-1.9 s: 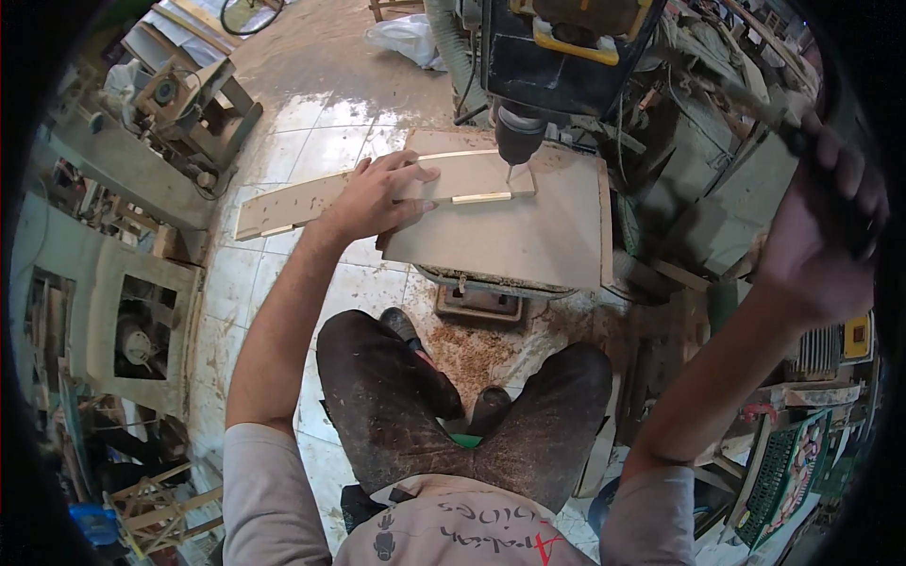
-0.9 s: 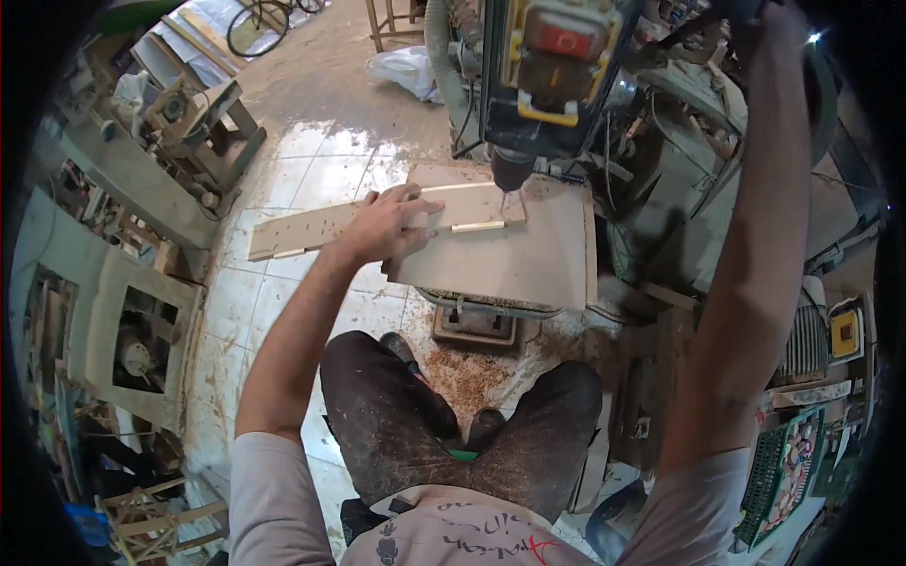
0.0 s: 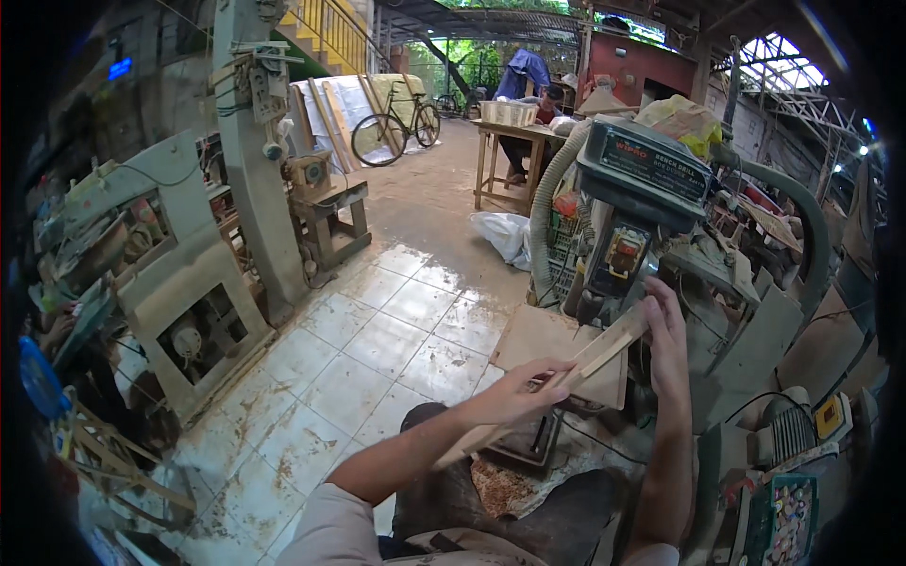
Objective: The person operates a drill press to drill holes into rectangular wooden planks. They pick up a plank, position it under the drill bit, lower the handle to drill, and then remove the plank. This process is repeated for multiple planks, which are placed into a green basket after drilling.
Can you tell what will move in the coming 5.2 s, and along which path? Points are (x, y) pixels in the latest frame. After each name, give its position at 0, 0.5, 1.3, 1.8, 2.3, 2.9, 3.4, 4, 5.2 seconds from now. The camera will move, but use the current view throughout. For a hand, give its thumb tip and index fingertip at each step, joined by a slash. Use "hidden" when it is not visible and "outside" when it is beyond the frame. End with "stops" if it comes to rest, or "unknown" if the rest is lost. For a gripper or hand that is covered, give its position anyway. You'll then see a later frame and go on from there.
wooden drilling jig with edge strips: (549, 388) (538, 428) (513, 432) (446, 422) (413, 419) (444, 425) (440, 425) (445, 430) (430, 423)
thin curved wooden plank: (553, 393) (545, 427) (523, 426) (549, 450) (696, 504) (635, 548) (606, 553) (603, 552) (619, 560)
left hand: (563, 394)/(573, 366) (546, 429)/(555, 393) (559, 387)/(569, 310) (450, 340)/(452, 284) (394, 333)/(384, 274) (445, 341)/(434, 269) (442, 335)/(435, 270) (449, 345)/(440, 269) (426, 383)/(437, 343)
right hand: (654, 300)/(647, 285) (612, 326)/(605, 310) (566, 345)/(567, 320) (621, 369)/(627, 343) (770, 519)/(789, 498) outside outside outside unknown

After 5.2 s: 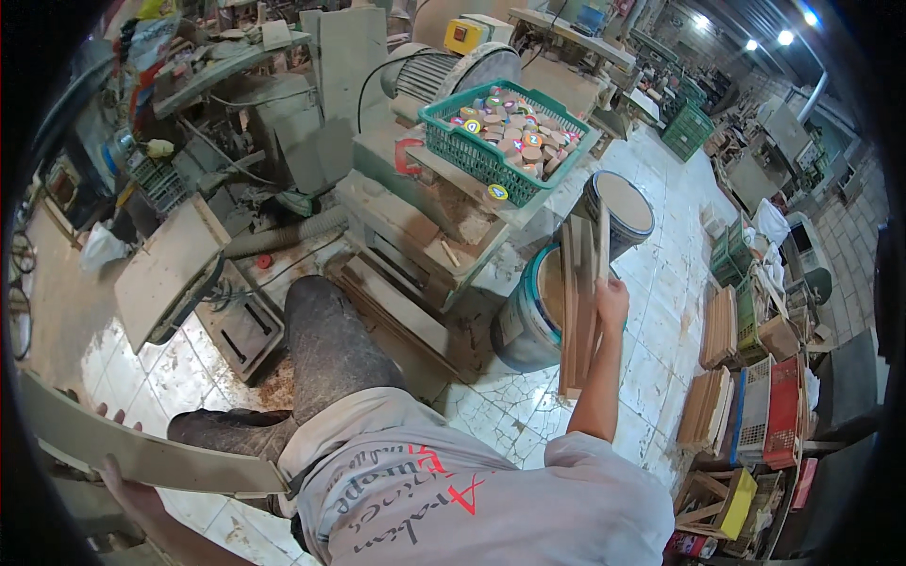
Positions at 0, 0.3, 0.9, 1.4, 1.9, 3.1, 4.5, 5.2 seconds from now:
wooden drilling jig with edge strips: (149, 460) (147, 455) (142, 442) (112, 436) (139, 256) (106, 326) (116, 343) (106, 346)
thin curved wooden plank with whitish patches: (603, 276) (599, 272) (607, 241) (525, 215) (330, 243) (193, 190) (124, 316) (112, 323)
left hand: (100, 455)/(90, 416) (109, 453)/(95, 409) (133, 455)/(122, 406) (127, 458)/(114, 387) (163, 331)/(178, 287) (67, 352)/(111, 275) (65, 334)/(108, 279) (55, 347)/(93, 288)
right hand: (600, 280)/(611, 280) (622, 259)/(585, 254) (633, 243)/(594, 225) (557, 240)/(502, 237) (367, 264)/(313, 304) (209, 273)/(197, 219) (112, 337)/(106, 291) (140, 371)/(124, 330)

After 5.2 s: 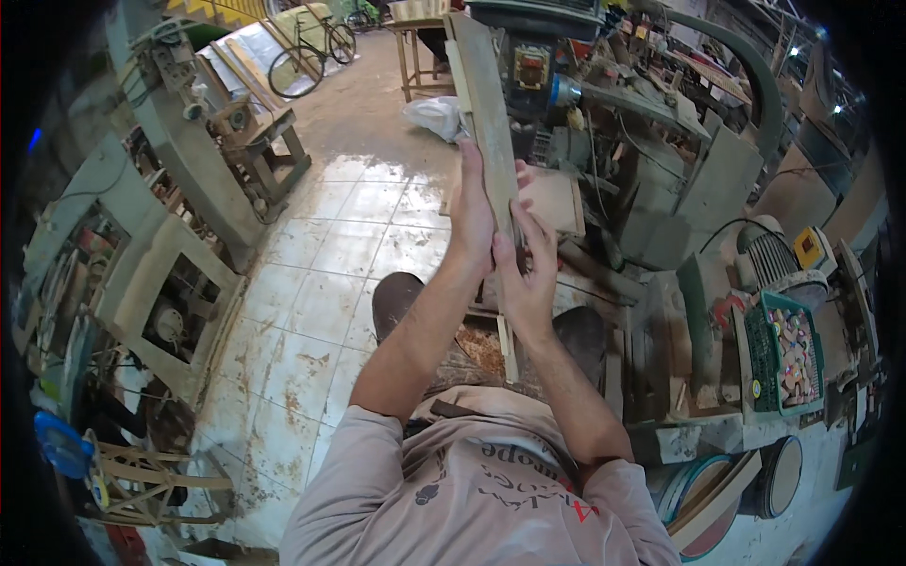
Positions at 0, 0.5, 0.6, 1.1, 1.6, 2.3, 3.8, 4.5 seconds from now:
wooden drilling jig with edge strips: (490, 198) (482, 199) (480, 197) (527, 248) (533, 257) (508, 242) (438, 213) (419, 232)
thin curved wooden plank with whitish patches: (501, 191) (495, 190) (495, 188) (542, 253) (548, 261) (471, 233) (416, 227) (409, 255)
left hand: (454, 144)/(510, 157) (478, 168)/(508, 172) (495, 179)/(513, 184) (536, 267)/(543, 258) (545, 279)/(549, 270) (468, 260)/(482, 240) (386, 199)/(408, 184) (316, 211)/(328, 197)
right hand: (497, 242)/(513, 208) (497, 261)/(512, 225) (492, 269)/(505, 232) (590, 66)/(563, 103) (589, 84)/(565, 135) (493, 220)/(498, 194) (492, 313)/(492, 295) (516, 323)/(512, 309)

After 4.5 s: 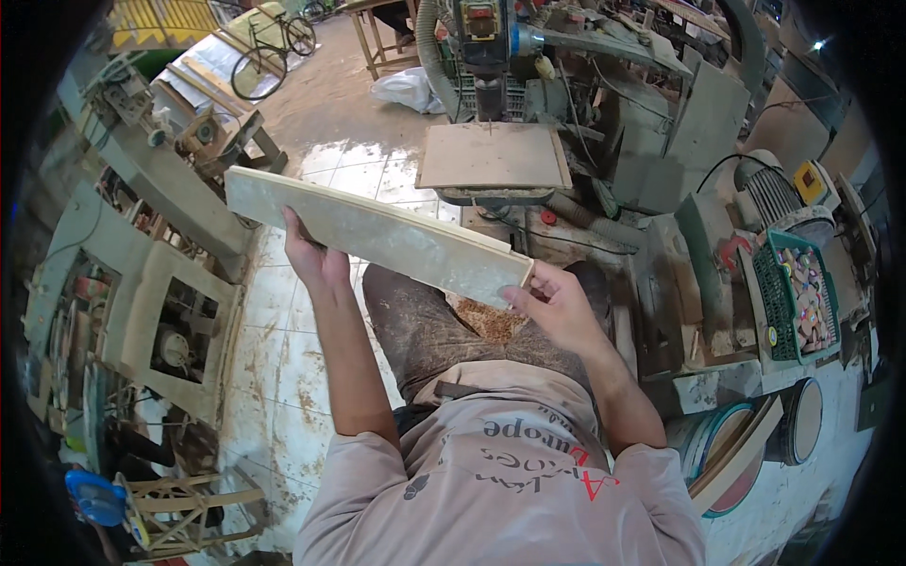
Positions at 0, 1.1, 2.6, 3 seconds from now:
wooden drilling jig with edge strips: (389, 212) (384, 197) (397, 246) (377, 234)
left hand: (283, 210)/(293, 194) (299, 202)/(304, 191) (338, 254)/(330, 265) (340, 251)/(335, 277)
right hand: (505, 294)/(500, 279) (528, 268)/(516, 265) (439, 212)/(434, 219) (436, 203)/(441, 191)

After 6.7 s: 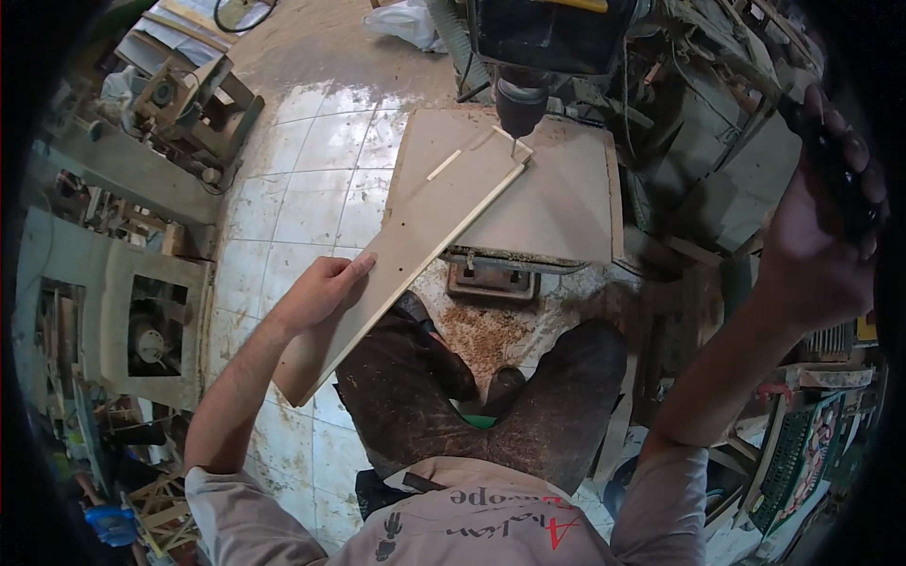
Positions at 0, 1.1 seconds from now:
drill press feed handle with black grip: (828, 156) (802, 51)
left hand: (372, 256)/(361, 288) (375, 276)/(374, 303)

